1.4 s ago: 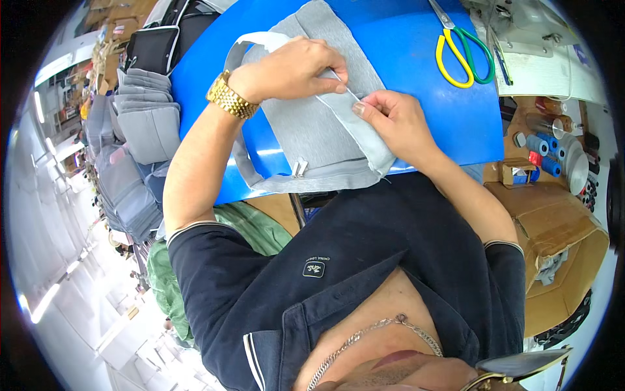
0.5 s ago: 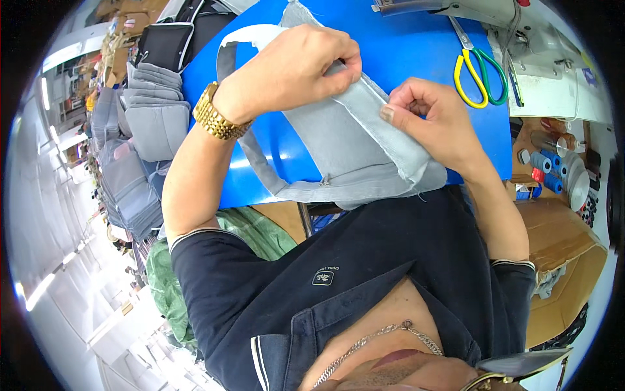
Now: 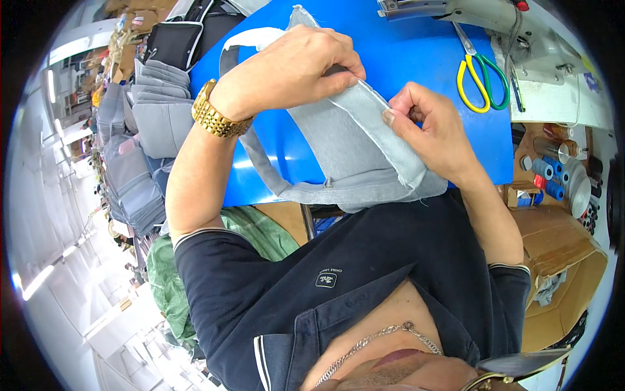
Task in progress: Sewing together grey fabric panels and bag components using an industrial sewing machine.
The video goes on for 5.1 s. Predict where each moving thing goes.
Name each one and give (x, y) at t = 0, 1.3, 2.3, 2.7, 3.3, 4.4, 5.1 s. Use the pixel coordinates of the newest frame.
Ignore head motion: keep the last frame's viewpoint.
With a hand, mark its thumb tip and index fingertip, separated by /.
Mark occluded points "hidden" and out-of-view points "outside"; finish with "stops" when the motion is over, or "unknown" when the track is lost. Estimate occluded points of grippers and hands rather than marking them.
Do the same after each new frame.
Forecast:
grey fabric bag body with gusset: (347, 132) (381, 76) (375, 64) (371, 60) (366, 59) (355, 66) (378, 95)
left hand: (354, 81)/(354, 73) outside (390, 71)/(391, 40) (393, 49)/(392, 13) (380, 44)/(377, 5) (390, 41)/(375, 10) (379, 50)/(385, 24)
right hand: (385, 115)/(400, 120) (403, 26)/(414, 38) (402, 69)/(390, 38) (397, 36)/(388, 21) (388, 31)/(393, 43) (372, 36)/(381, 51) (391, 31)/(413, 43)

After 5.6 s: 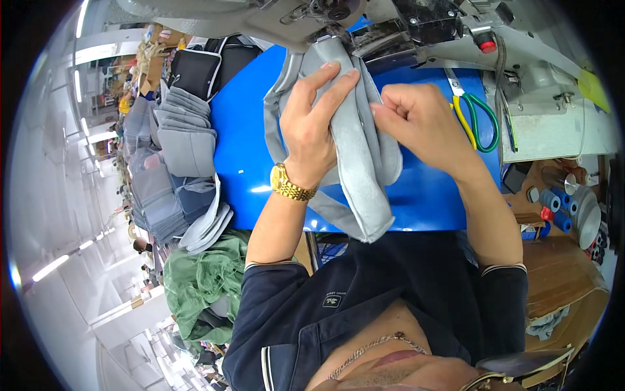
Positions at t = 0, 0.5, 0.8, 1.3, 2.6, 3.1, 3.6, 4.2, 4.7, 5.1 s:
grey fabric bag body with gusset: (350, 142) (334, 112) (329, 111) (322, 93) (357, 157) (370, 155) (372, 149) (354, 131) (349, 103) (350, 97)
left hand: (360, 108)/(354, 78) (363, 161)/(358, 127) (362, 154)/(361, 128) (369, 107)/(364, 78) (359, 105)/(354, 72) (364, 100)/(358, 65) (360, 112)/(367, 82) (358, 121)/(363, 85) (366, 149)/(373, 119) (356, 106)/(362, 75)
right hand: (374, 113)/(400, 124) (378, 144)/(405, 152) (383, 140)/(397, 153) (361, 88)/(378, 103) (366, 101)/(390, 112) (374, 89)/(395, 98) (385, 128)/(411, 129) (367, 105)/(399, 115) (379, 144)/(401, 151) (364, 85)/(384, 97)

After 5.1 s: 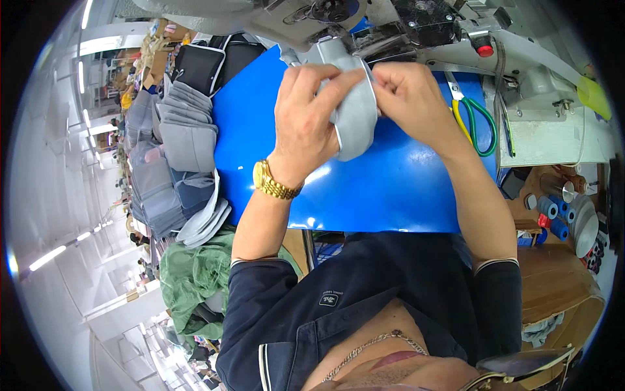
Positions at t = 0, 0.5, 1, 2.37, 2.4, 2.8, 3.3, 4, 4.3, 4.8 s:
grey fabric bag body with gusset: (350, 98) (345, 87) (343, 118) (337, 91) (338, 90) (332, 88) (316, 84) (319, 98) (318, 106) (311, 100)
left hand: (355, 107)/(361, 77) (369, 122)/(360, 87) (358, 101)/(362, 75) (351, 120)/(362, 101) (349, 124)/(363, 105) (339, 104)/(362, 84) (348, 111)/(347, 113) (343, 95)/(346, 99) (330, 84)/(339, 90) (327, 80)/(338, 89)
right hand: (364, 87)/(383, 99) (347, 109)/(358, 113) (360, 86)/(364, 100) (379, 116)/(403, 125) (380, 123)/(403, 130) (375, 102)/(388, 115) (369, 96)/(385, 103) (347, 113)/(365, 115) (354, 108)/(376, 113) (337, 94)/(351, 97)

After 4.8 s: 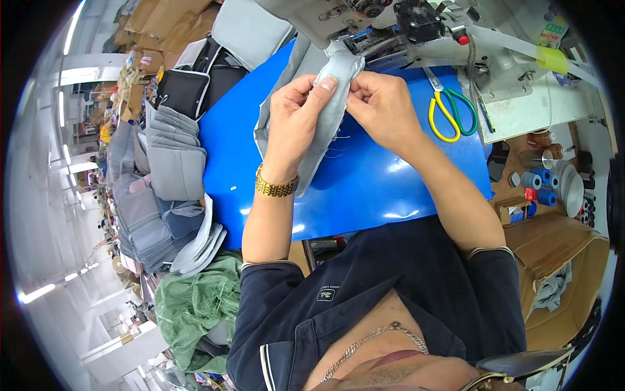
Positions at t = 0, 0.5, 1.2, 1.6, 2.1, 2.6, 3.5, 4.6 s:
grey fabric bag body with gusset: (314, 103) (299, 90) (300, 94) (309, 117) (345, 161) (355, 157) (371, 149) (365, 144)
left hand: (331, 81)/(340, 91) (352, 98)/(351, 64) (346, 104)/(356, 75) (357, 78)/(355, 66) (333, 86)/(343, 100) (338, 98)/(352, 107) (332, 73)/(332, 88) (348, 101)/(352, 122)
right hand: (337, 97)/(349, 99) (347, 102)/(363, 113) (344, 98)/(347, 113) (351, 86)/(352, 102) (355, 116)/(369, 124) (373, 122)/(393, 124) (367, 86)/(373, 107) (375, 117)/(388, 133)

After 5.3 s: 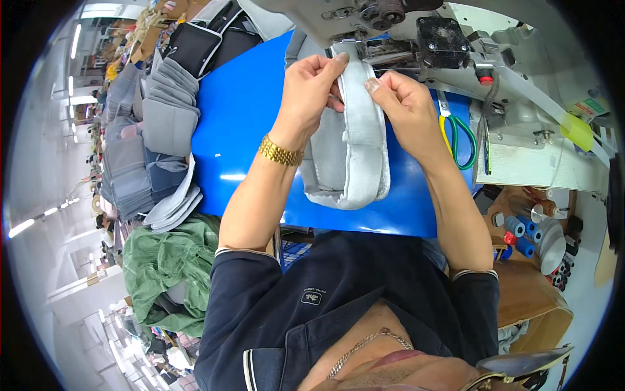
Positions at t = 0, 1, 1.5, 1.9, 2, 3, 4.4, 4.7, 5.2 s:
grey fabric bag body with gusset: (342, 127) (345, 87) (332, 89) (327, 83) (336, 96) (328, 170) (319, 162) stops
left hand: (346, 57)/(343, 72) (390, 54)/(379, 56) (376, 69)/(365, 68) (373, 66)/(363, 64) (388, 95)/(379, 89) (365, 177)/(379, 161) (335, 216)/(331, 209) (335, 213)/(333, 207) (246, 169)/(244, 164)

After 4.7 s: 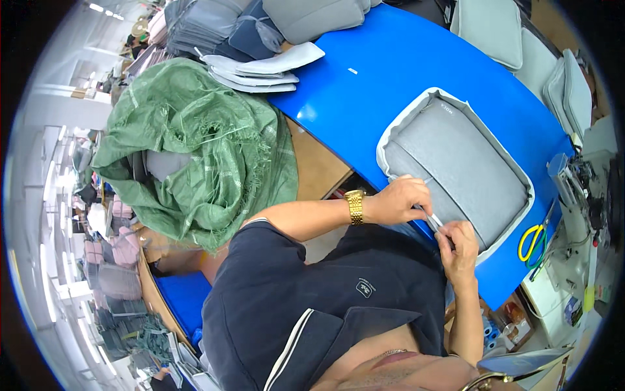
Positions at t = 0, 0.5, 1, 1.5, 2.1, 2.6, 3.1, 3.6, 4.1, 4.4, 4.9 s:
grey fabric bag body with gusset: (457, 171) (449, 165) (447, 162) (425, 188) (425, 188) (425, 188) (446, 173) (422, 211) (455, 178) (476, 173) (447, 192)
grey padded fabric panel: (269, 62) (269, 62) (280, 47) (414, 37) (476, 130) (482, 142) (533, 205) (439, 171) (476, 143) (505, 173) (507, 184)
left hand: (425, 220)/(429, 214) (386, 111)/(385, 105) (290, 47)/(288, 41) outside (421, 28)/(409, 20) (430, 104)/(426, 97) (408, 211)/(413, 201) (404, 212)/(409, 209) (449, 157)/(458, 154) (478, 144)/(488, 143) (495, 146)/(505, 134)
right hand: (439, 235)/(443, 231) (445, 224)/(444, 217) (443, 222)/(444, 215) (496, 204)/(503, 188) (551, 166)/(549, 166) (554, 171)/(550, 167) (556, 193)/(561, 176) (443, 217)/(447, 214) (494, 204)/(491, 190) (501, 211)/(510, 207) (496, 216)/(506, 220)

